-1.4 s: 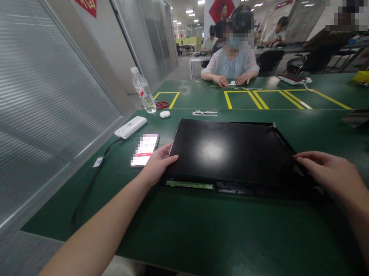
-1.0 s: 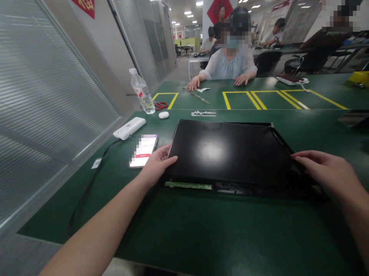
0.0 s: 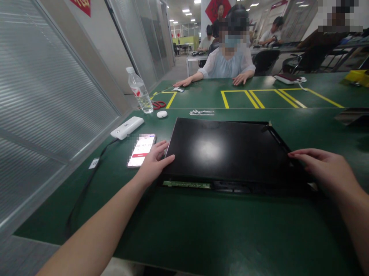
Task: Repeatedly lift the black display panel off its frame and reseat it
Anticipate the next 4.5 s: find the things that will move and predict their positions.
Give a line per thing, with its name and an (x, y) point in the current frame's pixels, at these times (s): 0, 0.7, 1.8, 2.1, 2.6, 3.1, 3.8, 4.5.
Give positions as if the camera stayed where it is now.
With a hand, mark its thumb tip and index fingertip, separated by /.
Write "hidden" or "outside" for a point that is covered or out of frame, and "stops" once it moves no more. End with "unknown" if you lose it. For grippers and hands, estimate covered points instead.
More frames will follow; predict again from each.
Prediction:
left hand: (175, 156)/(173, 144) (176, 159)/(175, 148) (175, 160)/(175, 150) (175, 160)/(175, 150) (175, 161)/(175, 150) (175, 162)/(174, 150) (179, 173)/(181, 158) (177, 177)/(187, 170)

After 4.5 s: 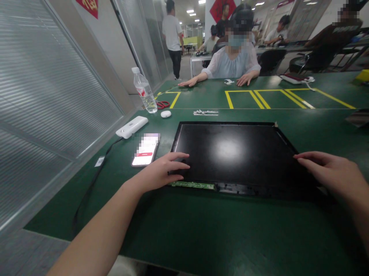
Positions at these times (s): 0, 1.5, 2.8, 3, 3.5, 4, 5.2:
left hand: (180, 176)/(191, 170) (172, 159)/(174, 156) (171, 158)/(172, 151) (171, 158)/(174, 154) (170, 154)/(178, 151) (174, 154)/(175, 143) (178, 155)/(170, 141)
right hand: (299, 161)/(297, 161) (306, 160)/(302, 158) (300, 160)/(299, 161) stops

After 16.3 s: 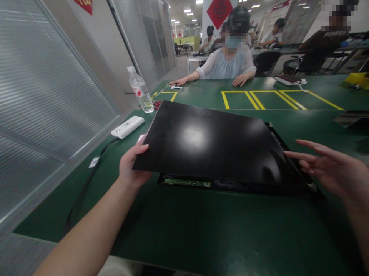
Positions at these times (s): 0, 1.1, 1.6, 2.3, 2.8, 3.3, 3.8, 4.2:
black display panel: (214, 144) (228, 150) stops
left hand: (149, 144)/(157, 127) (174, 155)/(174, 143) (175, 155)/(174, 143) (174, 154)/(174, 142) (173, 155)/(175, 141) (175, 155)/(172, 142) stops
right hand: (308, 148)/(296, 142) (302, 151)/(299, 150) (298, 154)/(297, 152) (293, 154)/(292, 154) (293, 155)/(292, 154) unknown

